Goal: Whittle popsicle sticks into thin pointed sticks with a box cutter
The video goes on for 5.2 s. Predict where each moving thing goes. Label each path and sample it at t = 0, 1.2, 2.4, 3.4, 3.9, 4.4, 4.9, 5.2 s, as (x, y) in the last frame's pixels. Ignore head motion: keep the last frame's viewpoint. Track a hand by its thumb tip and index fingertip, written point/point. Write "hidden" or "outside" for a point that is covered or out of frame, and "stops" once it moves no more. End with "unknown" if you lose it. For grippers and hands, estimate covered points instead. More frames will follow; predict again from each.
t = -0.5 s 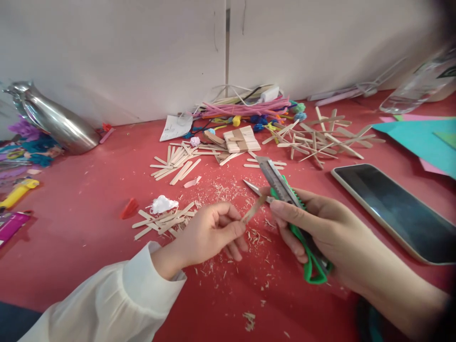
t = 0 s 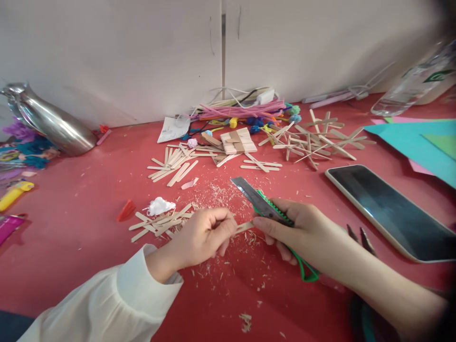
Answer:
wooden popsicle stick: (241, 228) (243, 213) (221, 194) (220, 192) (219, 191) (220, 191) (223, 194) (222, 194)
green box cutter: (274, 219) (284, 210) (269, 221) (270, 238) (265, 233) (265, 236) (264, 236) (272, 232)
left hand: (239, 222)/(229, 244) (230, 210)/(230, 210) (227, 209)/(222, 213) (227, 204)/(223, 214) (225, 205)/(221, 212) (224, 206)/(220, 214) stops
right hand: (250, 218)/(264, 229) (257, 208)/(261, 212) (261, 223)/(246, 196) (253, 235)/(237, 206) (266, 232)/(242, 203) (267, 235)/(244, 206) (292, 250)/(248, 208) (282, 226)/(252, 195)

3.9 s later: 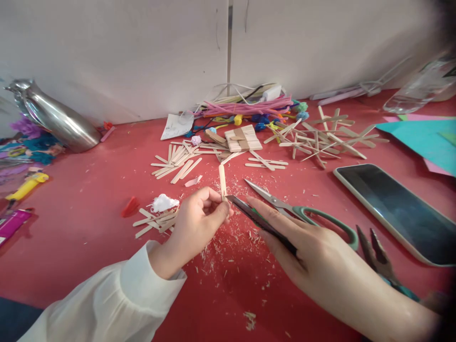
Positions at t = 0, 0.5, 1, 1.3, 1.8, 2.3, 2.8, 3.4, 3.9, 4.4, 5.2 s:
green box cutter: (271, 232) (271, 234) (270, 234) (278, 230) (272, 234) (274, 236) (286, 212) (272, 231) (271, 231) (273, 229) (275, 234)
left hand: (230, 203)/(225, 210) (229, 204)/(225, 211) (232, 205)/(229, 215) (231, 206)/(227, 214) (230, 204)/(225, 213) (226, 208)/(220, 217) (216, 203)/(213, 212) (225, 204)/(221, 212) stops
right hand: (272, 230)/(247, 200) (274, 233)/(249, 204) (298, 250)/(253, 206) (289, 224)/(258, 192) (276, 230)/(253, 202) (271, 230)/(248, 205) (286, 216)/(263, 185) (270, 228)/(246, 201) (270, 229)/(245, 202) (268, 230)/(245, 200) (259, 230)/(245, 202)

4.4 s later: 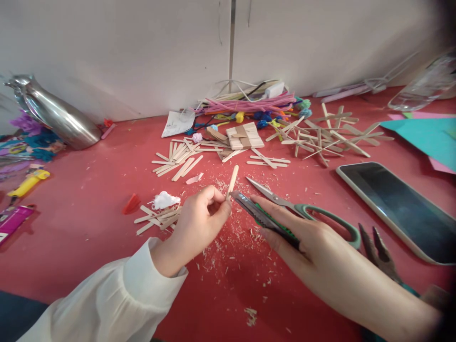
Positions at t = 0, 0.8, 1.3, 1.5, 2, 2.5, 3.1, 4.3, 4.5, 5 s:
wooden popsicle stick: (231, 187) (231, 187) (232, 190) (233, 190) (234, 196) (239, 205) (253, 223) (230, 189) (230, 190) (234, 191)
green box cutter: (275, 226) (277, 231) (271, 226) (274, 227) (288, 202) (279, 216) (289, 213) (274, 222) stops
gray-green scissors: (301, 211) (301, 211) (301, 211) (301, 211) (301, 211) (295, 222) (298, 220) stops
left hand: (228, 202)/(223, 211) (228, 201)/(222, 209) (233, 201)/(228, 211) (231, 204)/(226, 210) (225, 202)/(220, 208) (236, 199)/(230, 213) (257, 234)/(242, 252) (228, 198)/(221, 214) (227, 199)/(221, 215) (223, 202)/(219, 217)
right hand: (270, 227)/(247, 197) (260, 227)/(246, 199) (290, 235)/(257, 200) (299, 236)/(257, 200) (281, 206)/(272, 186) (259, 220)/(280, 238) (263, 213)/(285, 229) (267, 221)/(265, 223) (266, 222)/(266, 225) (266, 224)/(268, 228)

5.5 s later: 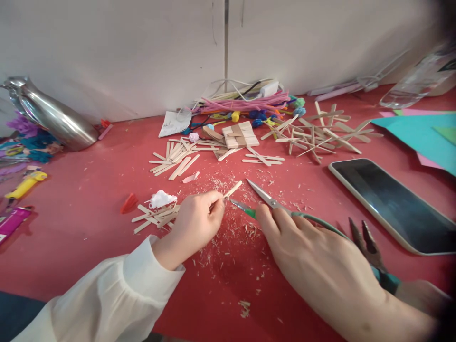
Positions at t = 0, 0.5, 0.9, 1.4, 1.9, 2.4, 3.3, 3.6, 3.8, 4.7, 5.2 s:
wooden popsicle stick: (229, 193) (226, 192) (228, 191) (230, 194) (226, 191) (240, 203) (236, 196) (230, 188) (226, 186) stops
green box cutter: (265, 221) (266, 220) (266, 221) (267, 222) (270, 211) (280, 199) (281, 197) (269, 217) stops
left hand: (221, 201)/(213, 216) (219, 201)/(214, 215) (220, 200)/(214, 216) (223, 205)/(215, 220) (223, 196)/(221, 213) (232, 204)/(231, 221) (231, 203)/(226, 217) (224, 195)/(221, 209) (223, 194)/(219, 208) (220, 198)/(221, 208) (221, 197)/(218, 210)
right hand: (290, 231)/(265, 217) (263, 219)/(261, 219) (262, 217)/(257, 214) (294, 232)/(267, 217) (264, 213)/(264, 211) (259, 196)/(281, 218) (263, 201)/(278, 212) (261, 216)/(259, 213) (262, 216)/(262, 217) (261, 217)/(261, 220) (263, 216)/(265, 222)

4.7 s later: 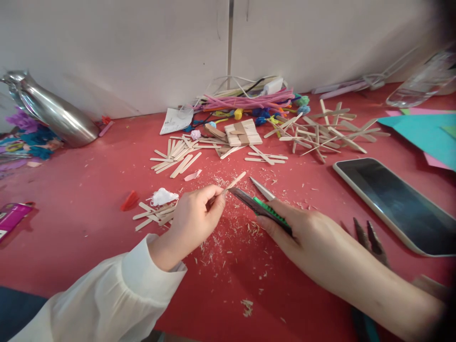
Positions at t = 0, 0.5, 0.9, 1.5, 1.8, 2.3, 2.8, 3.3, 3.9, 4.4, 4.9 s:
wooden popsicle stick: (230, 186) (228, 187) (229, 186) (234, 192) (231, 191) (241, 208) (236, 210) (252, 221) (228, 182) stops
green box cutter: (271, 215) (273, 213) (273, 219) (272, 220) (277, 209) (282, 199) (272, 210) (289, 194) (271, 214) (271, 215) (277, 229)
gray-green scissors: (293, 218) (293, 218) (293, 218) (290, 207) stops
left hand: (223, 197)/(223, 206) (224, 195)/(220, 208) (224, 196)/(221, 209) (226, 201)/(226, 214) (224, 196)/(228, 205) (237, 207)/(229, 221) (252, 216)/(251, 230) (255, 231)/(233, 242) (226, 193)/(218, 209) (224, 196)/(216, 211) (222, 196)/(214, 211)
right hand: (264, 215)/(263, 219) (266, 215)/(268, 221) (259, 218)/(274, 235) (291, 226)/(278, 226) (277, 211)/(279, 215) (263, 203)/(283, 213) (255, 213)/(272, 222) (265, 203)/(277, 208) (267, 217)/(252, 203) (260, 215)/(253, 212) (254, 217)/(265, 233)

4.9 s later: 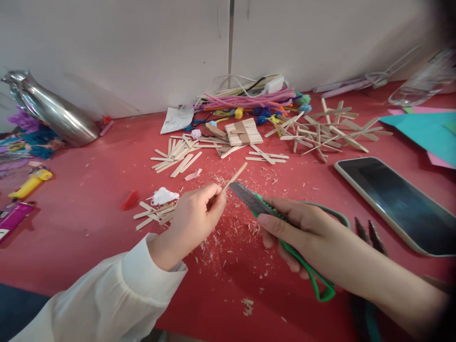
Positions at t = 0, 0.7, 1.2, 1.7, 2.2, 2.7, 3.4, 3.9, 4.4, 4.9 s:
wooden popsicle stick: (231, 181) (234, 185) (233, 186) (229, 185) (228, 183) (231, 182) (249, 214) (251, 216) (246, 209) (228, 180)
green box cutter: (278, 228) (272, 218) (280, 231) (275, 217) (273, 212) (271, 222) (292, 198) (289, 202) (294, 195) (272, 217)
left hand: (222, 195)/(215, 210) (228, 199)/(218, 214) (226, 197)/(217, 212) (225, 194)/(215, 209) (227, 194)/(227, 209) (232, 194)/(231, 209) (248, 221)/(238, 238) (245, 214)/(240, 239) (246, 216)/(243, 227) (226, 191)/(230, 200)
right hand: (255, 216)/(266, 233) (264, 218)/(255, 213) (256, 219)/(262, 232) (263, 216)/(263, 223) (261, 214)/(271, 226) (254, 219)/(263, 234) (267, 199)/(278, 206) (265, 204)/(281, 215) (268, 195)/(283, 208) (260, 219)/(253, 212)

